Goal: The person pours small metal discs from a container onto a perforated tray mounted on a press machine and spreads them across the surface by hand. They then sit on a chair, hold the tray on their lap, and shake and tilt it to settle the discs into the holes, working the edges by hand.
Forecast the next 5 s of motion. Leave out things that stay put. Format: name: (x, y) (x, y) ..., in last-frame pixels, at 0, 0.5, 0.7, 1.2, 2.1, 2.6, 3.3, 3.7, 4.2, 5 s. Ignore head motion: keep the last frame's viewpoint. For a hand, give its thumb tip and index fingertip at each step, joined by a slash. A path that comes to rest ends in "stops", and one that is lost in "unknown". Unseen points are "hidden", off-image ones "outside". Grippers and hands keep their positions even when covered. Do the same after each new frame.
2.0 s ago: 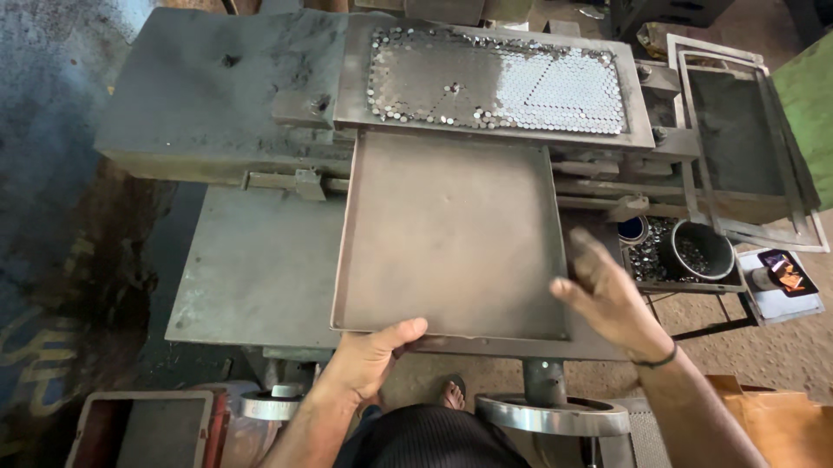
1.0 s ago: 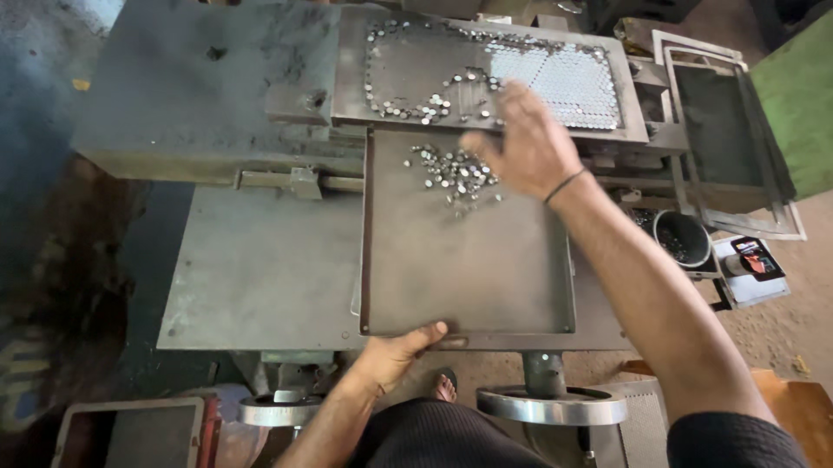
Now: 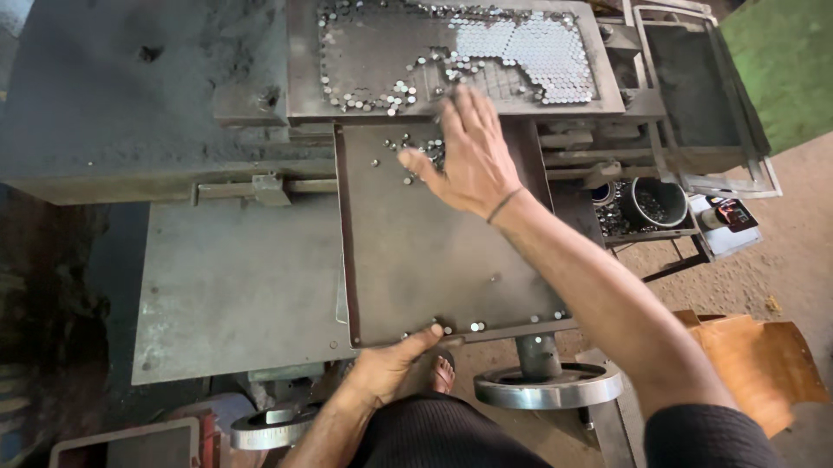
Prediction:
bunch of small metal discs: (508, 62) (500, 62) (498, 64) (476, 86) (469, 95) (462, 118) (451, 123) (460, 145) (460, 146) (439, 148)
left hand: (437, 330)/(441, 327) (438, 331)/(439, 333) (440, 333)/(443, 344) (441, 331)/(447, 339) (443, 337)/(440, 355) (444, 335)/(436, 341) (442, 335)/(442, 347) (447, 333)/(443, 334) (447, 332)/(442, 338) (444, 328)/(438, 338)
right hand: (414, 150)/(459, 100) (524, 69)/(577, 66) (506, 75)/(572, 66) (437, 130)/(469, 104) (462, 94)/(518, 66) (540, 2)/outside (446, 109)/(494, 82) (488, 7)/outside (455, 92)/(482, 54) (467, 158)/(479, 111)

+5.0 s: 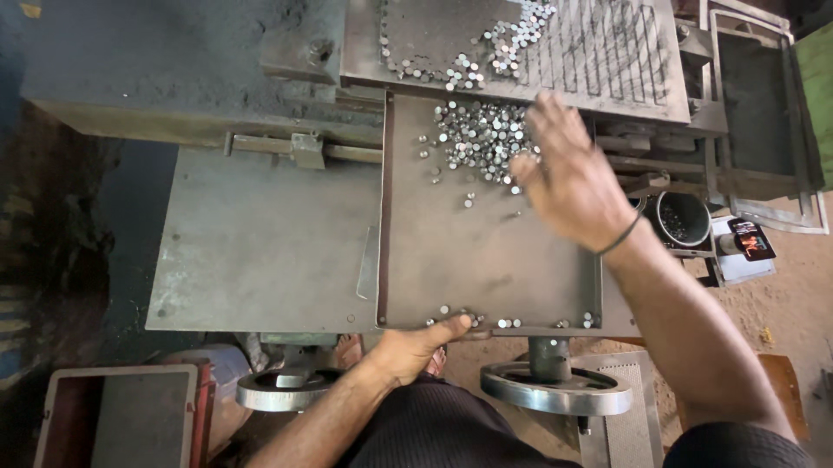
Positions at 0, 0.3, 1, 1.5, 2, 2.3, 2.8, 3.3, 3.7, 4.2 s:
square metal tray: (491, 214) (465, 214) (464, 211) (466, 209) (469, 205) (472, 203) (467, 204) (465, 205) (465, 203) (452, 204)
bunch of small metal discs: (488, 133) (482, 136) (478, 126) (485, 138) (490, 135) (494, 133) (491, 134) (466, 133) (486, 134) (463, 132)
left hand: (463, 318)/(454, 327) (437, 313)/(436, 313) (436, 310)/(432, 308) (437, 311)/(437, 306) (444, 307)/(440, 281) (445, 309)/(439, 279) (443, 308)/(437, 278) (442, 303)/(440, 280) (442, 303)/(439, 288) (429, 302)/(429, 286)
right hand: (520, 149)/(540, 99) (539, 15)/outside (485, 81)/(506, 26) (521, 46)/(522, 22) outside outside outside (483, 116)/(478, 77) (507, 44)/(517, 21) (472, 69)/(467, 47)

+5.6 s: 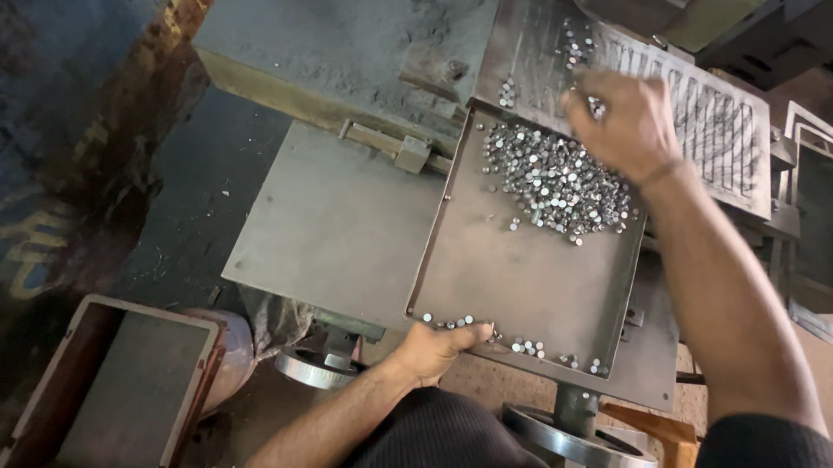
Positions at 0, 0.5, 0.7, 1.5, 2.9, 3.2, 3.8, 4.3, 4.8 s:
bunch of small metal discs: (557, 179) (555, 180) (556, 178) (564, 186) (572, 204) (590, 204) (615, 221) (643, 254) (651, 283)
right hand: (571, 105)/(575, 95) (551, 55)/(560, 17) (553, 67)/(563, 36) (595, 134)/(596, 95) (636, 261)/(647, 246) (618, 285)/(600, 280) (615, 288)/(603, 287) (622, 289)/(602, 290) (632, 287)/(608, 284)

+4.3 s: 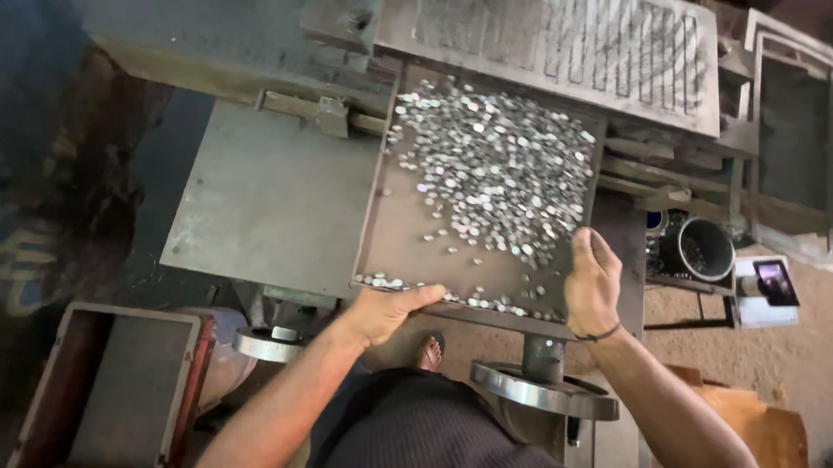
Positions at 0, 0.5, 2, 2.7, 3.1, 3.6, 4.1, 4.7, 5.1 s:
square metal tray: (482, 199) (472, 194) (246, 385) (175, 392) (176, 388) (154, 389) (137, 391) stops
bunch of small metal discs: (495, 166) (492, 164) (259, 338) (183, 366) (171, 319) stops
red-brown plastic crate: (115, 390) (115, 390) (115, 390) (115, 390) (115, 390) (115, 390) (98, 401) (101, 397) (122, 403)
left hand: (428, 289)/(431, 263) (431, 290)/(433, 263) outside outside outside outside outside outside (267, 441)/(235, 441)
right hand: (575, 230)/(557, 235) (582, 225)/(561, 226) (272, 372)/(287, 375) (130, 372)/(137, 382) (106, 374)/(118, 380) (122, 380)/(120, 369) (263, 403)/(265, 383) (415, 420)/(419, 410) outside

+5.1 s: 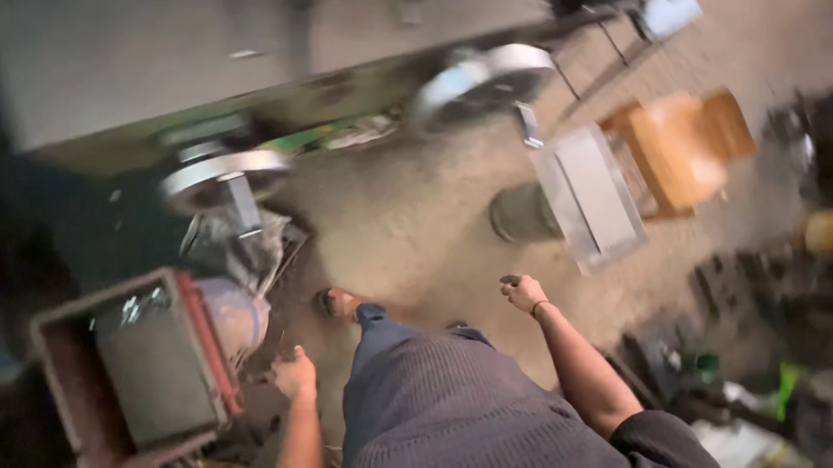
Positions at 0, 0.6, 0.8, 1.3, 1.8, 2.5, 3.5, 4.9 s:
left hand: (293, 334)/(267, 352) (439, 308)/(423, 300) (503, 293)/(488, 282) (613, 265)/(596, 257) (635, 248)/(620, 240) outside outside outside
right hand: (497, 285)/(495, 278) (619, 438)/(612, 439) (703, 460)/(701, 456) outside unknown

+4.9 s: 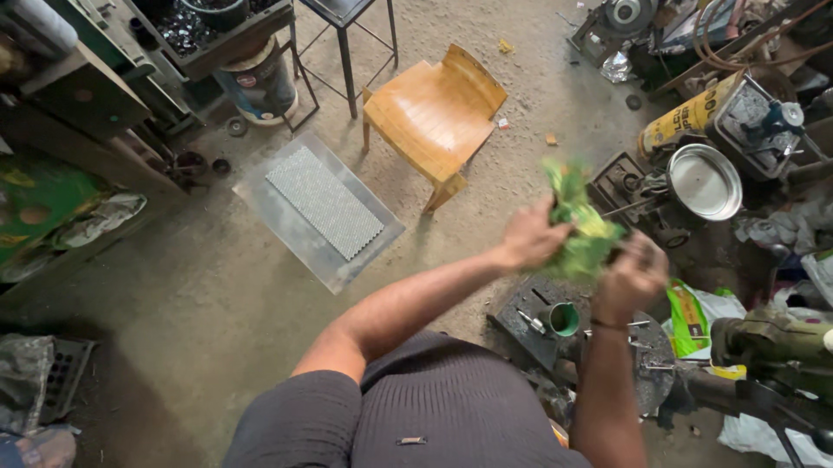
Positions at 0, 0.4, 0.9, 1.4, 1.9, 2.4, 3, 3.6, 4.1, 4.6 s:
green and yellow rag: (579, 227) (559, 230) (567, 226) (573, 165) (629, 212) (592, 224) (626, 208) (569, 190) (571, 191) (564, 264)
left hand: (578, 226)/(560, 220) (557, 219)/(563, 224) (591, 210)/(589, 195) (591, 162)/(591, 169) (603, 213)/(603, 214) (588, 175)/(596, 199) (609, 272)/(630, 232) (567, 200)/(577, 205) (550, 178)/(557, 166) (617, 268)/(629, 291)
right hand: (636, 252)/(622, 252) (534, 275)/(543, 249) (663, 234)/(646, 181) (587, 280)/(576, 230) (555, 247)/(565, 230) (510, 259)/(524, 232) (623, 219)/(594, 193) (617, 233)/(588, 219) (546, 269)/(553, 243) (628, 249)/(612, 256)

